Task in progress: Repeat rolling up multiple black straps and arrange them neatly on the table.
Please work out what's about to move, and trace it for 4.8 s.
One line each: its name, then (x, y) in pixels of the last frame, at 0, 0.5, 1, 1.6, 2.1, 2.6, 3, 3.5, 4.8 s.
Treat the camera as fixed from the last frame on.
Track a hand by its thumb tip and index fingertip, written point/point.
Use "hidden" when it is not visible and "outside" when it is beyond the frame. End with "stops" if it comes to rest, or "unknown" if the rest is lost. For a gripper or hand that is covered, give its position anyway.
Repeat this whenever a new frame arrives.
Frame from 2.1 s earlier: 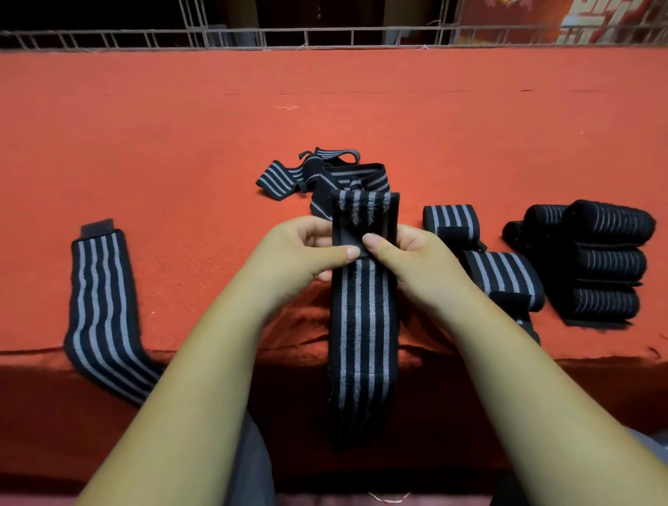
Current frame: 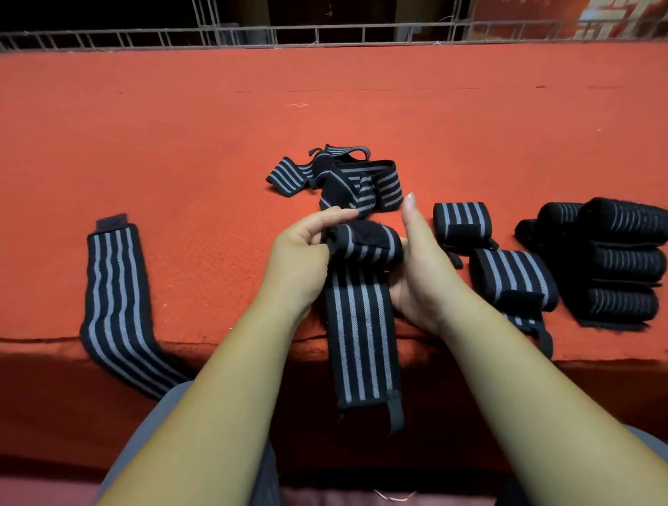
black strap with grey stripes: hidden (368, 271) (362, 263) (382, 251) (400, 240) (404, 247) (399, 244) stops
black strap with grey stripes: (361, 188) (361, 188) (361, 188) (361, 188) (361, 188) (361, 188) (361, 188) (357, 198) (318, 255)

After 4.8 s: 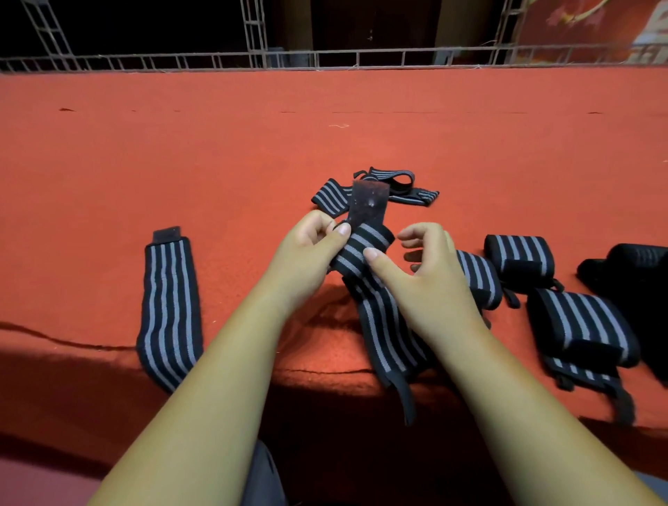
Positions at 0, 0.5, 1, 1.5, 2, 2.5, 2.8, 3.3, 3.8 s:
black strap with grey stripes: (374, 287) (371, 301) (371, 312) (330, 311) (249, 325) (250, 326) (270, 354) stops
black strap with grey stripes: (334, 196) (334, 196) (334, 196) (334, 196) (334, 196) (334, 196) (334, 196) (334, 196) (352, 205)
left hand: (347, 228)/(336, 240) (336, 229)/(348, 233) (301, 238)/(305, 242) (267, 215)/(278, 219) (205, 221)/(215, 226) (218, 245)/(206, 227) (282, 240)/(282, 227) (350, 225)/(353, 216) (349, 211)/(340, 222)
right hand: (371, 252)/(393, 242) (362, 260)/(367, 261) (358, 279)/(356, 284) (345, 296)/(344, 304) (281, 318)/(276, 294) (283, 312)/(278, 307) (330, 278)/(325, 279) (360, 269)/(360, 259) (363, 228)/(362, 245)

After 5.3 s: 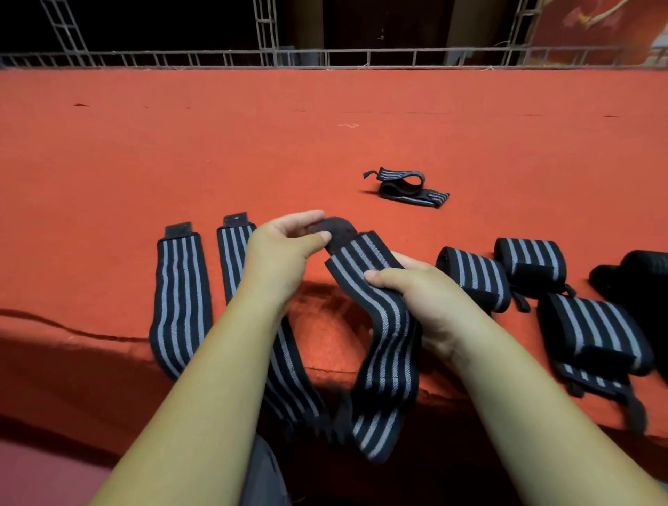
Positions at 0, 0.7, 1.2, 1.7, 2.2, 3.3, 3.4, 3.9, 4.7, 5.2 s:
black strap with grey stripes: (280, 349) (280, 349) (280, 349) (280, 349) hidden (251, 299) (249, 291) (430, 296) (491, 325) (474, 336)
black strap with grey stripes: (384, 318) (388, 319) (350, 301) (333, 301) (260, 315) (259, 295) (259, 287) (409, 281) (484, 318) (468, 327)
left hand: (327, 237)/(322, 212) (331, 227)/(338, 243) (298, 210)/(295, 214) (291, 205)/(293, 223) (225, 214)/(223, 229) (250, 173)/(249, 174) (269, 161)/(270, 163) (442, 142)/(423, 131) (484, 224)/(480, 234) (447, 240)/(451, 245)
right hand: (367, 278)/(352, 266) (369, 275)/(356, 272) (361, 297)/(340, 296) (348, 307)/(320, 289) (269, 315)/(262, 312) (294, 280)/(301, 291) (302, 242)/(309, 257) (487, 152)/(444, 185) (530, 236)/(490, 254) (502, 249)/(484, 224)

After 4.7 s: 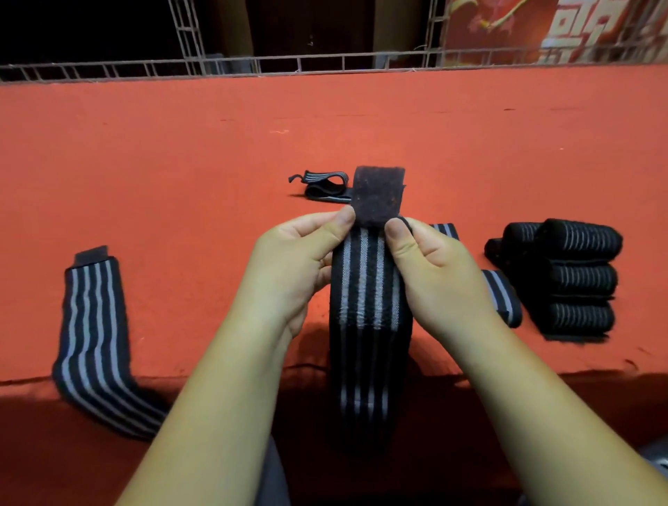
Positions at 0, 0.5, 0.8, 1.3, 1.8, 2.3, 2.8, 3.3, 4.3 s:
black strap with grey stripes: (369, 303) (360, 314) (361, 316) (319, 305) (330, 314) (332, 312) (332, 342) (338, 330) (338, 345)
black strap with grey stripes: (369, 297) (362, 308) (362, 311) (321, 299) (331, 307) (333, 306) (333, 338) (339, 325) (339, 344)
left hand: (354, 215)/(361, 224) (335, 233)/(338, 236) (340, 256)/(350, 265) (273, 228)/(282, 243) (259, 243)/(264, 260) (267, 250)/(272, 265) (313, 255)/(319, 263) (316, 256)/(329, 253) (314, 270)/(329, 264)
right hand: (394, 221)/(369, 240) (380, 235)/(364, 215) (382, 232)/(370, 225) (316, 313)/(304, 318) (329, 305)/(315, 310) (336, 304)/(324, 309) (336, 276)/(336, 298) (361, 257)/(348, 260) (370, 277)/(345, 264)

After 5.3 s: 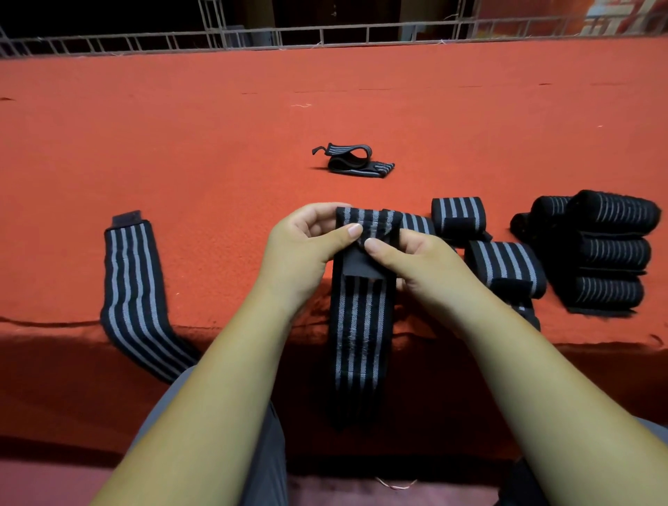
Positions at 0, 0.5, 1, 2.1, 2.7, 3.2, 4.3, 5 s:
black strap with grey stripes: (363, 297) (364, 296) (364, 267) (368, 269) (363, 262) (358, 264) (348, 237) (368, 238)
black strap with grey stripes: (363, 297) (364, 296) (364, 267) (368, 269) (363, 262) (358, 264) (348, 237) (368, 238)
left hand: (354, 233)/(349, 213) (354, 269)/(355, 250) (342, 227)/(338, 214) (352, 231)/(361, 221) (362, 267)/(361, 235) (332, 263)/(355, 219) (338, 243)/(332, 218) (350, 224)/(370, 219)
right hand: (372, 242)/(361, 240) (369, 242)/(364, 232) (398, 209)/(345, 246) (375, 259)/(364, 229) (382, 196)/(366, 211) (396, 212)/(344, 243) (371, 225)/(379, 212) (385, 234)/(387, 192)

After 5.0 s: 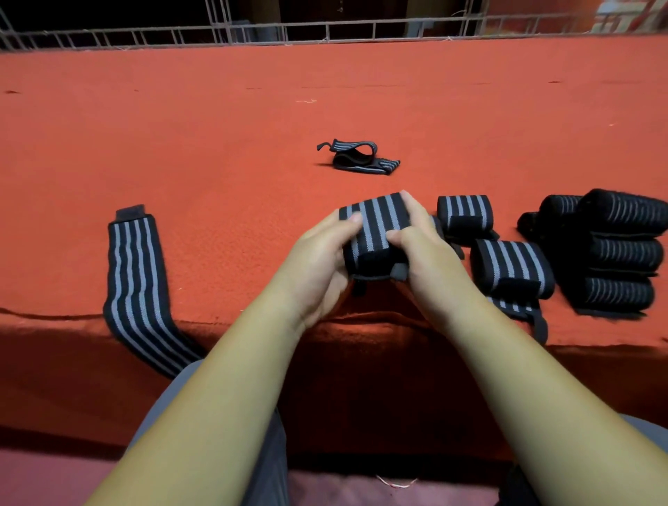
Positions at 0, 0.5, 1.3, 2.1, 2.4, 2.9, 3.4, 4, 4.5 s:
black strap with grey stripes: (374, 235) (372, 220) (415, 165) (412, 192) stops
black strap with grey stripes: (374, 235) (372, 220) (415, 165) (412, 192) stops
black strap with grey stripes: (359, 158) (359, 158) (359, 158) (359, 158) (359, 158) (345, 163) (310, 198) (275, 215) (293, 224)
left hand: (356, 221)/(375, 216) (361, 219)/(368, 217) (404, 158)/(405, 164) (372, 177)/(384, 177) (383, 176)/(388, 168) (345, 156)/(328, 153) (316, 158)/(286, 173) (267, 205)/(266, 198) (289, 236)/(291, 189)
right hand: (391, 232)/(393, 188) (387, 217)/(397, 180) (454, 184)/(452, 161) (450, 185)/(437, 167) (448, 183)/(435, 167) (444, 186)/(425, 167) (336, 195)/(313, 176) (279, 234)/(283, 192) (302, 210)/(288, 210)

